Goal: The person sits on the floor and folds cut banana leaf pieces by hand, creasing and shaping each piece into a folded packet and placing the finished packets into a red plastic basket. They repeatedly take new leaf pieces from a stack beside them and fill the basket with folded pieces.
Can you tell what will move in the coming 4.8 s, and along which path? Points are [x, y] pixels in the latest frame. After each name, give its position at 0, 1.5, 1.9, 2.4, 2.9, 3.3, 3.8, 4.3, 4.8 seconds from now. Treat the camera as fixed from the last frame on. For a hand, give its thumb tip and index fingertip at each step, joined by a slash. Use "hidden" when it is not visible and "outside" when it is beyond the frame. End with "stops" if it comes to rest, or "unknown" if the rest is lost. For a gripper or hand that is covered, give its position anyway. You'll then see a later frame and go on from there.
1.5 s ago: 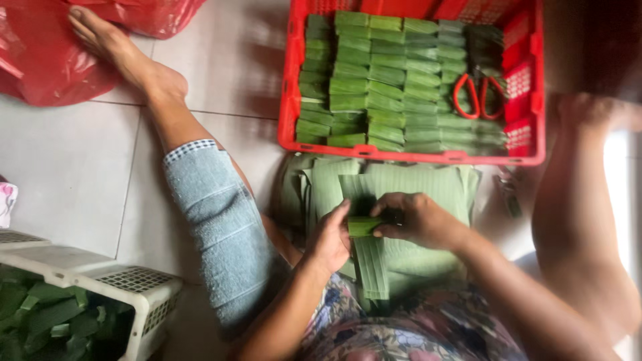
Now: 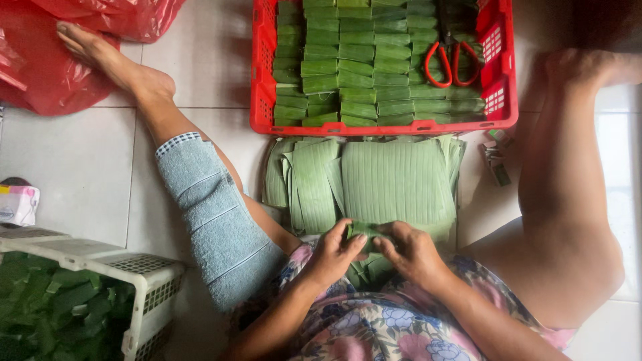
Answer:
large banana leaf wrapper: [396, 183] [372, 218] [365, 218] [367, 205] [368, 231] [369, 245] [372, 275] [366, 288] [365, 294]
left hand: [364, 235]/[366, 227] [365, 205]/[360, 187] [372, 211]/[370, 205] [376, 216]/[361, 181] [370, 222]/[368, 200] [374, 240]/[376, 217] [377, 261]/[371, 229] [358, 255]/[358, 247] [357, 255]/[355, 244]
right hand: [377, 243]/[379, 228] [380, 212]/[377, 201] [386, 211]/[383, 204] [368, 231]/[377, 204] [388, 223]/[388, 208] [386, 230]/[390, 226] [378, 243]/[375, 232] [379, 242]/[380, 242] [372, 260]/[372, 245]

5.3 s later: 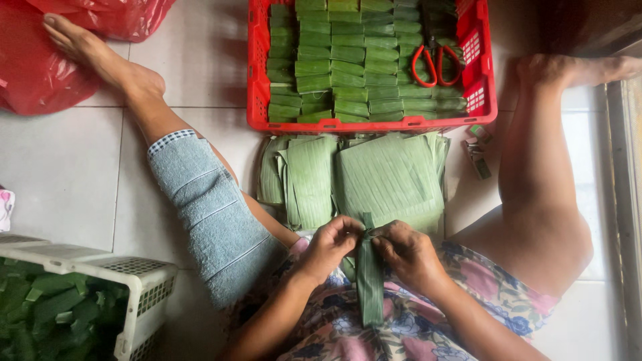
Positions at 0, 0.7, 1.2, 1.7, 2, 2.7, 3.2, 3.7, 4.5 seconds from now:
large banana leaf wrapper: [369, 279] [359, 266] [348, 279] [343, 279] [349, 264] [375, 269] [366, 286] [372, 285] [371, 279]
small stapler: hidden hidden [386, 257] [375, 260] [394, 240] hidden hidden hidden hidden
left hand: [358, 236]/[363, 229] [357, 217]/[368, 229] [373, 243]/[364, 245] [365, 245]/[359, 246] [362, 229]/[374, 222] [374, 249]/[373, 241] [357, 265]/[361, 258] [354, 261]/[360, 257] [372, 247]/[372, 249]
right hand: [377, 243]/[377, 240] [384, 249]/[382, 241] [379, 274]/[388, 244] [372, 269]/[380, 249] [388, 243]/[385, 214] [391, 250]/[391, 242] [377, 262]/[372, 254] [379, 269]/[374, 263] [383, 245]/[384, 244]

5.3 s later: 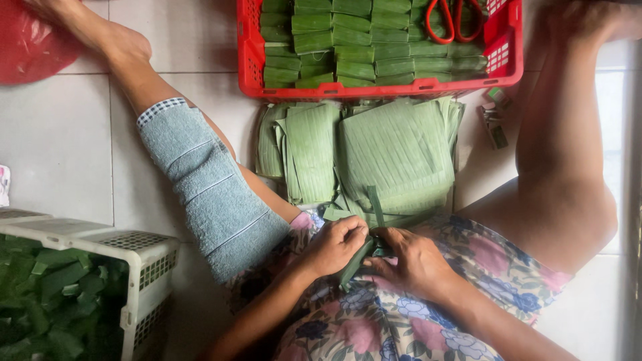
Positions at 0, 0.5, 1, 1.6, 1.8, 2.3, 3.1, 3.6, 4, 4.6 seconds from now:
large banana leaf wrapper: [357, 261] [332, 259] hidden hidden hidden hidden hidden hidden hidden hidden
narrow banana leaf strip: [311, 152] [311, 152] [311, 152] [317, 149] [319, 150] [318, 151] [317, 148] [328, 160] [327, 165] [318, 161]
small stapler: [380, 248] [367, 244] hidden hidden hidden hidden hidden hidden hidden hidden
left hand: [364, 233]/[362, 235] [343, 229]/[343, 230] [83, 307]/[68, 316] [304, 146]/[290, 138] [304, 145]/[293, 141] [308, 141]/[294, 137] [309, 140]/[309, 135] [320, 147]/[314, 147] [325, 146]/[327, 139] [320, 145]/[326, 146]
right hand: [369, 263]/[374, 232] [369, 253]/[371, 225] [307, 175]/[320, 160] [333, 158]/[343, 141] [335, 163]/[343, 147] [334, 168]/[339, 152] [333, 156]/[346, 130] [331, 172]/[343, 179] [333, 163]/[342, 169] [323, 94]/[323, 86]

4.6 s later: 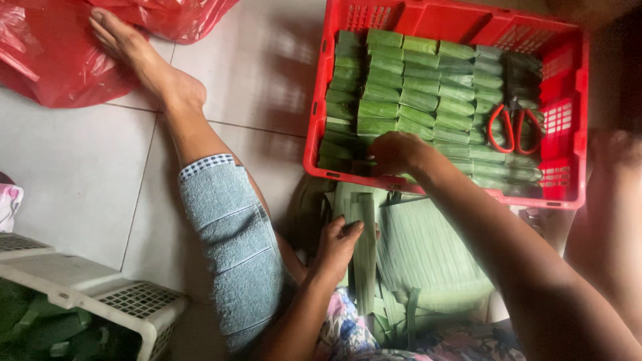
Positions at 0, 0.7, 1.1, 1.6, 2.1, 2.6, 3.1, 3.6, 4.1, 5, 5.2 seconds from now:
narrow banana leaf strip: [363, 246] [374, 282] [370, 275] [393, 249] [387, 261] [389, 263] [404, 254] [413, 237] [402, 247] hidden hidden
small folded banana leaf packet: [369, 163] [366, 244] [373, 248] [397, 230] [394, 237] hidden hidden hidden hidden hidden hidden
large banana leaf wrapper: [429, 249] [429, 249] [429, 249] [429, 249] [429, 249] [429, 249] [429, 249] [419, 254] [392, 254] [401, 264] [408, 270]
left hand: [362, 223]/[367, 224] [354, 218]/[361, 220] [365, 229]/[360, 230] [382, 247]/[393, 244] [381, 253]/[384, 254] [393, 264]/[398, 253] [388, 262]/[369, 266] [376, 231]/[367, 239] [390, 253]/[388, 236] [409, 286]/[398, 247] [413, 295]/[398, 243]
right hand: [373, 173]/[372, 163] [375, 252]/[372, 232] [400, 260]/[395, 249] [404, 256]/[417, 235] [395, 291]/[398, 275] [405, 267]/[411, 263] [412, 262]/[415, 243] [422, 243]/[425, 229] [406, 257]/[407, 248] [401, 307]/[412, 267] [401, 302]/[415, 267]

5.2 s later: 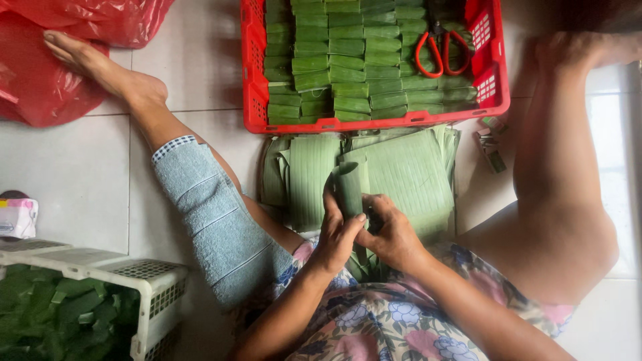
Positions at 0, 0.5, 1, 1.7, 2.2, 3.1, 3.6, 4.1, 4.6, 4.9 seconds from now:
large banana leaf wrapper: [349, 197] [353, 235] [361, 279] [361, 292] [369, 289] [341, 282] [336, 300] [336, 297] [334, 255] [355, 251]
small stapler: hidden hidden hidden hidden hidden [380, 267] [380, 273] [377, 266] [408, 236] [404, 264]
left hand: [358, 218]/[340, 175] [356, 227]/[356, 210] [362, 243]/[361, 231] [357, 244]/[356, 237] [361, 243]/[367, 238] [355, 228]/[364, 238] [367, 260]/[358, 256] [362, 250]/[361, 254] [310, 234]/[351, 218] [370, 260]/[366, 239]
right hand: [353, 229]/[361, 195] [374, 236]/[378, 215] [368, 240]/[362, 228] [372, 254]/[374, 236] [382, 252]/[379, 247] [374, 262]/[373, 241] [371, 286]/[379, 257] [368, 277]/[378, 259] [400, 244]/[398, 209] [392, 275]/[391, 256]

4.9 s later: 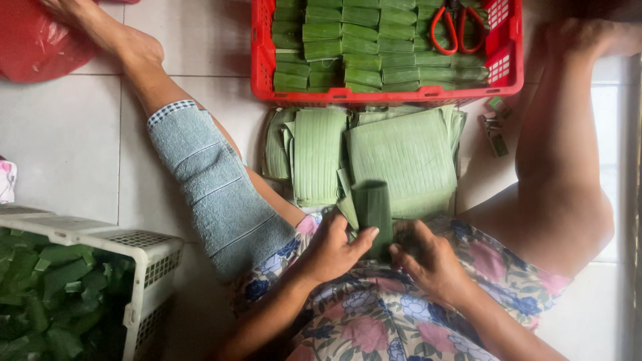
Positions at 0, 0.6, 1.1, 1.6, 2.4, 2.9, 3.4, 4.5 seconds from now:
large banana leaf wrapper: [371, 219] [377, 252] [371, 270] [372, 266] [373, 269] [373, 269] [374, 267] [350, 256]
small stapler: [406, 241] hidden hidden hidden hidden hidden hidden [383, 247]
left hand: [376, 234]/[372, 214] [372, 223]/[376, 216] [364, 248]/[370, 242] [352, 250]/[360, 241] [374, 253]/[365, 242] [369, 244]/[365, 241] [370, 242]/[365, 240] [357, 226]/[363, 232]
right hand: [394, 251]/[393, 233] [395, 231]/[393, 230] [380, 255]/[376, 239] [382, 252]/[379, 242] [381, 251]/[383, 245] [381, 249]/[383, 243] [380, 247]/[384, 238] [372, 263]/[377, 220]

